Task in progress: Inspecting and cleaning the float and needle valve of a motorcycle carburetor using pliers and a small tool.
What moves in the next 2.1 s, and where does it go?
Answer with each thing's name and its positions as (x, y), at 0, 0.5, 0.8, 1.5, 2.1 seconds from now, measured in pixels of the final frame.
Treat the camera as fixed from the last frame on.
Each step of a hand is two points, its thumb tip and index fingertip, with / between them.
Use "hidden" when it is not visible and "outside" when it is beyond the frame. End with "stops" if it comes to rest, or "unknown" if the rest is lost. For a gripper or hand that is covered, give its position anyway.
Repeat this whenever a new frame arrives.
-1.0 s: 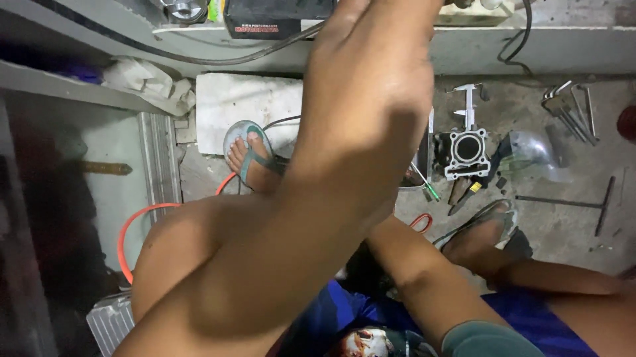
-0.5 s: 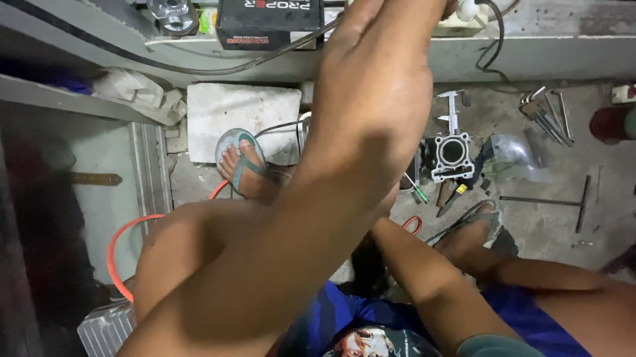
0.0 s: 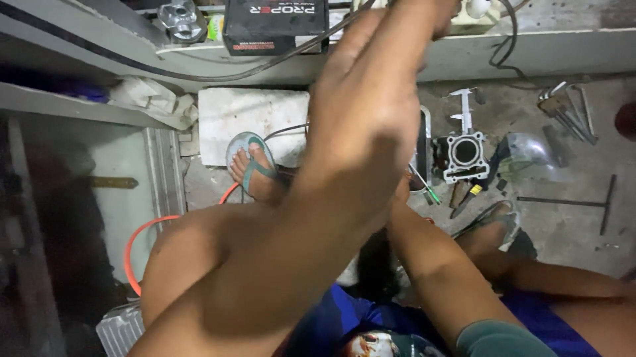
small silver metal piston: hidden hidden (426, 178) (556, 249) (522, 224)
red-handled hand tool: hidden (407, 177) (411, 184) (573, 242) outside
left hand: (417, 1)/(427, 29) outside/(413, 43) (508, 63)/(500, 72) (570, 295)/(590, 243) (514, 237)/(515, 222)
right hand: (380, 170)/(381, 176) (381, 171)/(379, 180) (444, 177)/(392, 177) (565, 251)/(524, 255) outside

